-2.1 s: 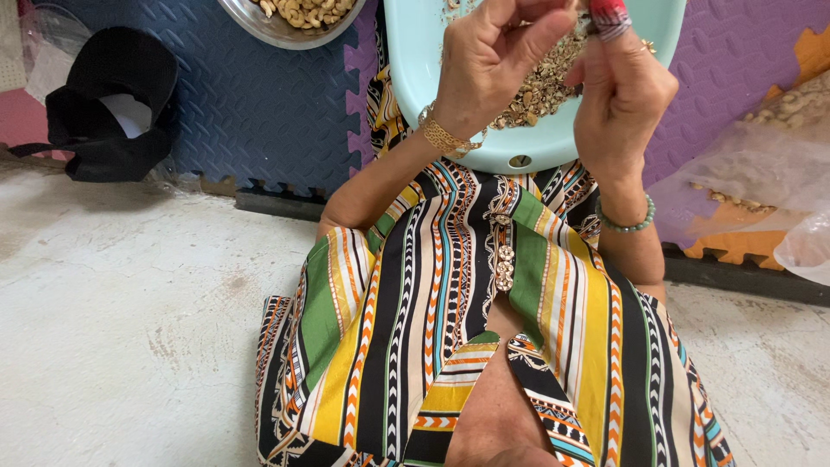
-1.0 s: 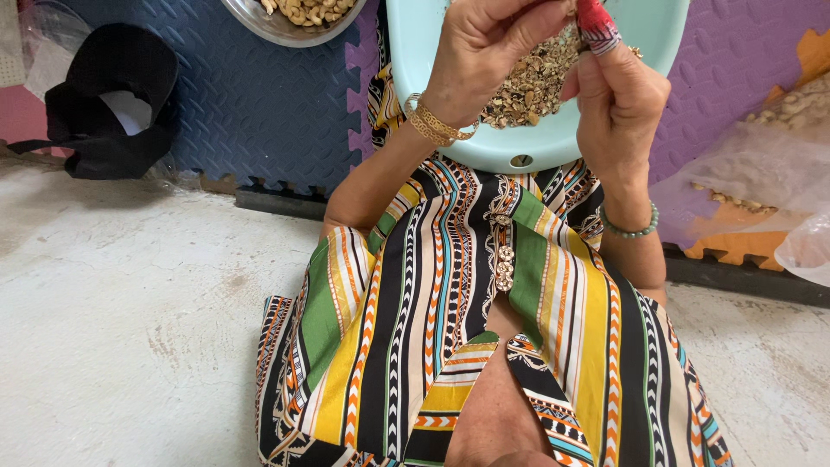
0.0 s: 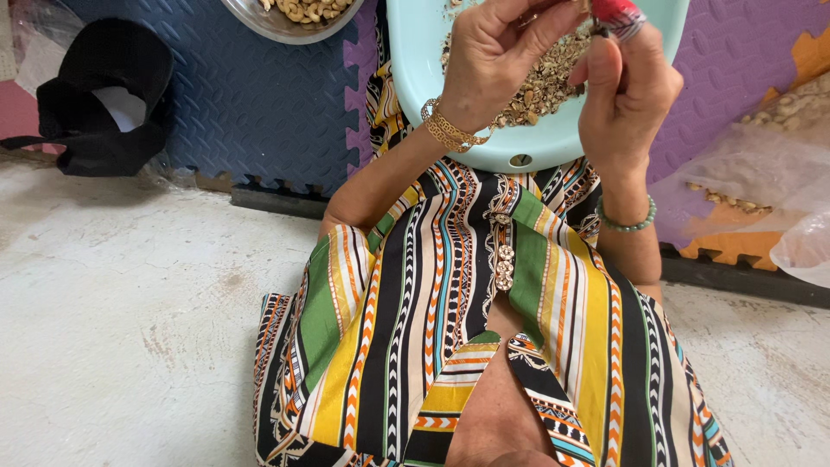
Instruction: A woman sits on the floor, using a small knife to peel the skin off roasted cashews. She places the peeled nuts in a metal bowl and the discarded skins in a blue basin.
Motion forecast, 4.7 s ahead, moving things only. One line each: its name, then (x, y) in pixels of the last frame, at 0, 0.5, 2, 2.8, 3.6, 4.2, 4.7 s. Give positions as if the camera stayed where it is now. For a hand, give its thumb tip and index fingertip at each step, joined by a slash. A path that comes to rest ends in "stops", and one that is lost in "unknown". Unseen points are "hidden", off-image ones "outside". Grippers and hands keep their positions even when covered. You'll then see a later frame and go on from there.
small peeling knife: (597, 27) (589, 29) (592, 32) (592, 38) (446, 94) (562, 51) (596, 41)
cashew nut: (582, 6) hidden (573, 14) (574, 19) (414, 72) (544, 22) (579, 18)
left hand: (570, 19)/outside (565, 3)/outside (562, 7)/(578, 1) (563, 15)/(584, 5) (412, 76)/(421, 52) (537, 29)/outside (574, 13)/outside
right hand: (609, 43)/(603, 9) (601, 42)/outside (604, 41)/(593, 8) (601, 51)/(595, 15) (468, 93)/(439, 81) (571, 59)/(563, 19) (605, 49)/(602, 15)

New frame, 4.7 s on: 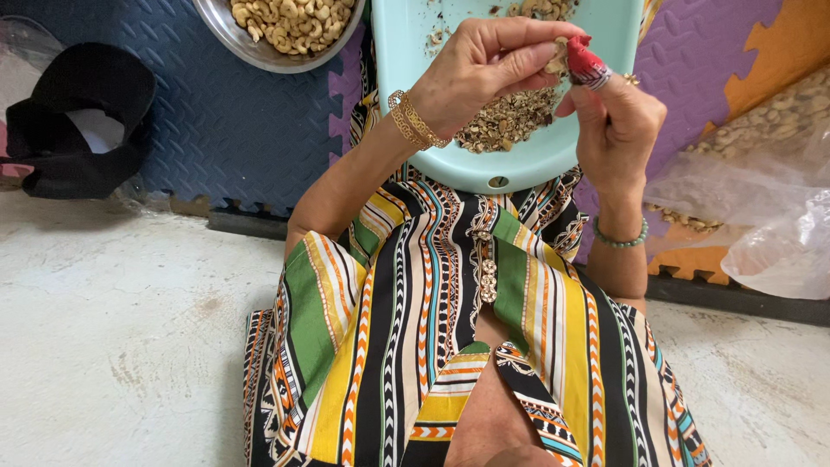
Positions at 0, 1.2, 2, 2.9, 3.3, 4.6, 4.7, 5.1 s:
small peeling knife: (571, 75) (579, 82) (564, 88) (565, 80) (568, 77) (584, 71) (576, 76) (559, 87)
cashew nut: (558, 56) (563, 58) (556, 50) (556, 52) (555, 56) (546, 39) stops
left hand: (554, 52)/(582, 35) (547, 61)/(591, 36) (544, 69)/(581, 33) (547, 69)/(578, 30) (543, 67)/(575, 33) (527, 48)/(554, 27) (524, 53)/(545, 35) (529, 59)/(553, 19)
right hand: (579, 82)/(575, 54) (591, 85)/(583, 55) (572, 96)/(567, 54) (573, 91)/(575, 50) (576, 83)/(569, 64) (593, 73)/(581, 47) (584, 77)/(581, 54) (560, 90)/(567, 37)

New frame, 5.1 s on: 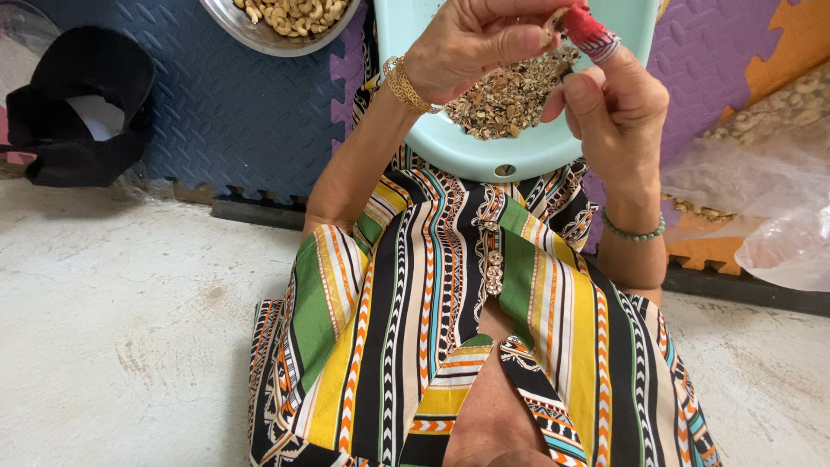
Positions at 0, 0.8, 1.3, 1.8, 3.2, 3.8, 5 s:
small peeling knife: (569, 73) (567, 68) (563, 64) (564, 50) (564, 50) (570, 37) (582, 42)
left hand: (539, 42)/outside (542, 44)/outside (544, 42)/(567, 2) (544, 37)/outside (543, 28)/(560, 5) (543, 27)/(551, 30) (546, 21)/outside
right hand: (571, 76)/(580, 17) (572, 71)/(572, 18) (568, 68)/(560, 33) (572, 60)/(573, 17) (572, 55)/outside (574, 51)/(572, 8) (590, 52)/(594, 6)

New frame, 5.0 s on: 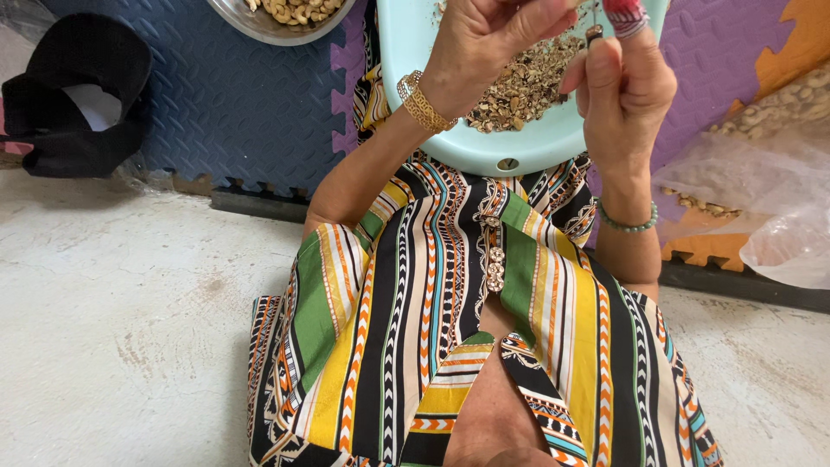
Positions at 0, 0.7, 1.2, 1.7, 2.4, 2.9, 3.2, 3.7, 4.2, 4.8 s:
small peeling knife: (594, 32) (583, 28) (580, 29) (584, 25) (578, 44) (577, 45) (580, 44) (578, 42) (572, 30) (590, 44)
cashew nut: hidden (576, 8) hidden hidden hidden (565, 15) (561, 20) (557, 24) (554, 18) (562, 14)
left hand: (558, 10)/outside (562, 20)/(568, 1) (554, 18)/(560, 16) (550, 2)/(558, 21) unknown
right hand: (603, 43)/outside (590, 43)/(572, 22) (588, 43)/outside (591, 43)/outside (585, 53)/(584, 1) (588, 54)/outside (592, 51)/outside (588, 47)/(577, 11) (582, 45)/(574, 22) (599, 44)/(585, 2)

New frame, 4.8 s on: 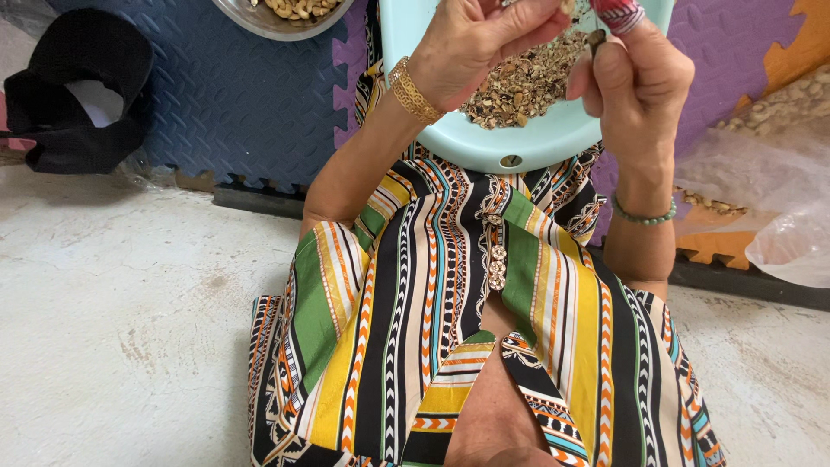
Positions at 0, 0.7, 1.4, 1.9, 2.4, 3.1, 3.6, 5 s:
small peeling knife: (597, 38) (587, 40) (585, 49) (585, 42) (583, 44) (587, 42) (586, 42) (587, 52)
cashew nut: (568, 6) (563, 5) (571, 9) (575, 13) (578, 12) (580, 14) (582, 13) (587, 17)
left hand: (549, 7)/outside (542, 6)/outside (549, 12)/outside (554, 14)/(575, 7) (557, 17)/(576, 11) (561, 20)/(579, 4) (563, 21)/(582, 4) (568, 24)/(599, 7)
right hand: (605, 38)/outside (594, 42)/(579, 1) (593, 57)/(608, 0) (596, 56)/(611, 1) (592, 62)/(610, 5) (599, 58)/(611, 8) stops

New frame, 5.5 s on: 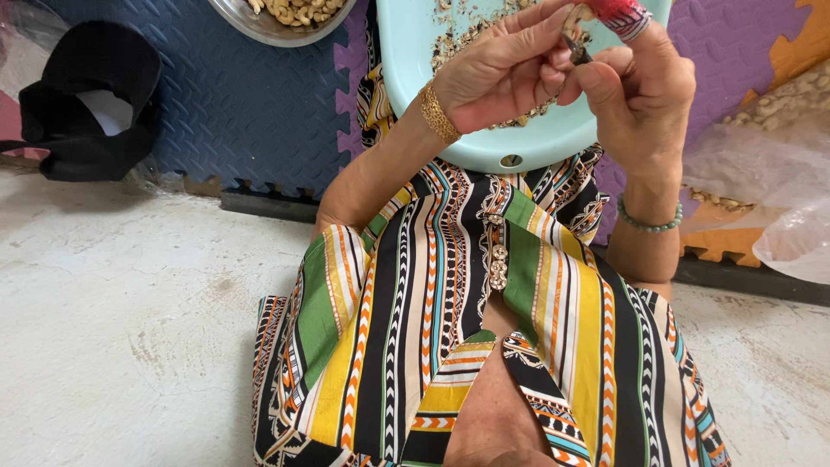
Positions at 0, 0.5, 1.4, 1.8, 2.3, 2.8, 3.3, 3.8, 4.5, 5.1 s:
small peeling knife: (577, 52) (581, 51) (580, 42) (575, 43) (581, 46) (580, 53) (580, 45) (581, 44) (583, 43) (590, 41)
cashew nut: (577, 17) (575, 20) (584, 8) (581, 5) (574, 13) (566, 18) (564, 14) (559, 15) (558, 9) (575, 12)
left hand: (558, 25)/(585, 6) (560, 29)/(583, 2) (556, 21)/(581, 9) (556, 21)/outside (552, 22)/outside (551, 20)/outside (548, 17)/outside (546, 15)/(559, 4) (536, 10)/(552, 7) (554, 22)/(577, 5)
right hand: (585, 59)/(601, 8) (587, 61)/(601, 11) (588, 53)/(604, 30) (585, 49)/(581, 22) (592, 55)/(601, 25) (589, 60)/(594, 15) (587, 47)/(587, 11) (595, 44)/(578, 42) (593, 48)/outside (596, 47)/(593, 0)

